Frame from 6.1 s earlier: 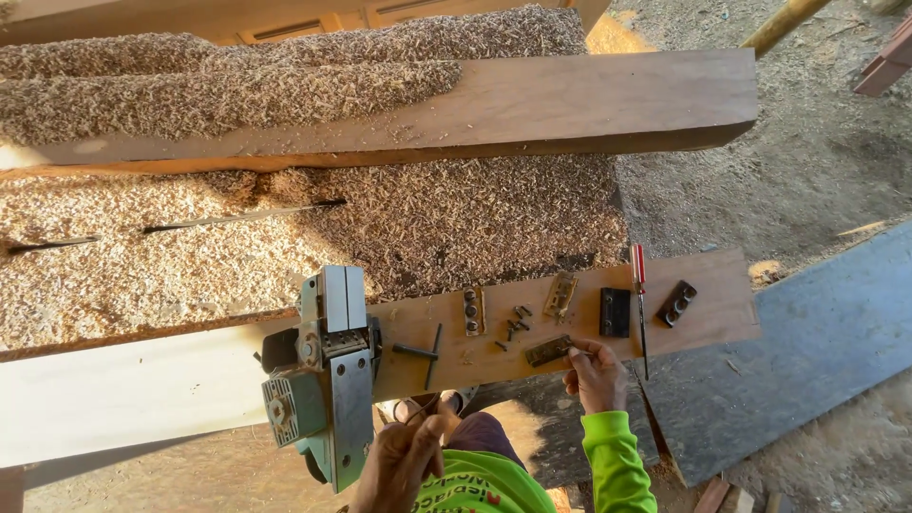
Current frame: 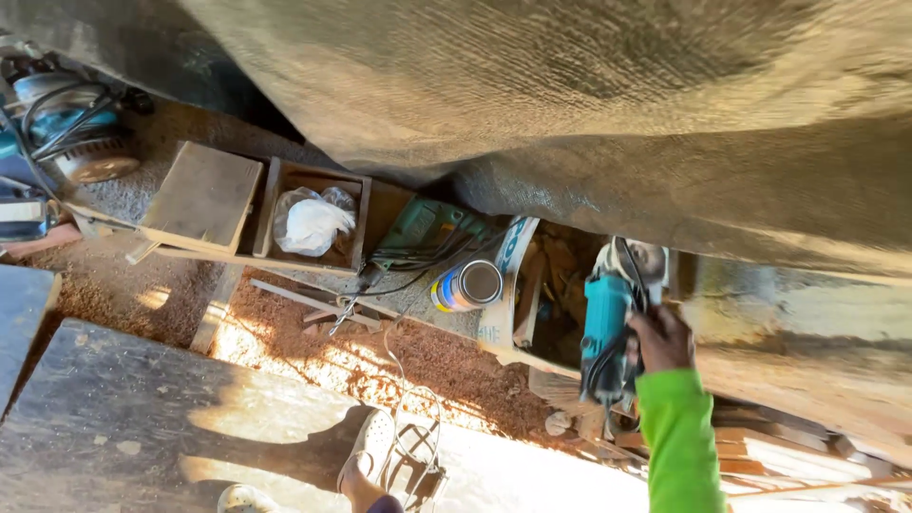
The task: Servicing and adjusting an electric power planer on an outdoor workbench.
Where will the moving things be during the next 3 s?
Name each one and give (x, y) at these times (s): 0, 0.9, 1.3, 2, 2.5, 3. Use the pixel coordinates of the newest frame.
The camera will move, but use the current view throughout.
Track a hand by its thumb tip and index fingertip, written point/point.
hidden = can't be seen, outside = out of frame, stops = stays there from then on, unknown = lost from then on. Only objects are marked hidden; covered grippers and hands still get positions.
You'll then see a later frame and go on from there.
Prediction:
teal corded angle grinder: (610, 321) outside outside outside outside outside
left hand: (359, 482)/(346, 474) outside outside outside outside unknown
right hand: (628, 317)/(631, 316) outside outside outside outside outside

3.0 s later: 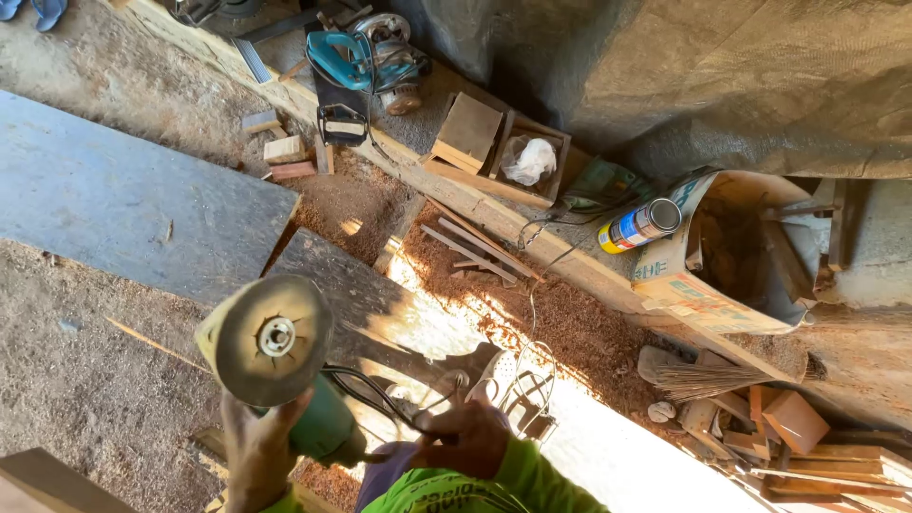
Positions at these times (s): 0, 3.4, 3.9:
teal corded angle grinder: (295, 385) outside outside
left hand: (294, 389)/(297, 343) outside outside

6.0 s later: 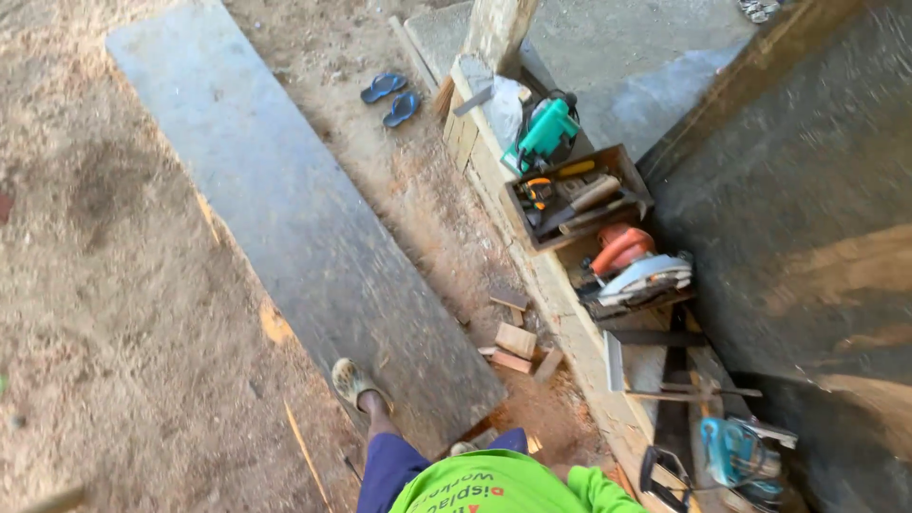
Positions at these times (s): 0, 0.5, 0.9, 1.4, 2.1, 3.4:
right hand: (529, 496)/(527, 487) (407, 329)/(424, 340) (400, 224)/(406, 234) (390, 143)/(390, 153) (328, 55)/(329, 65) outside

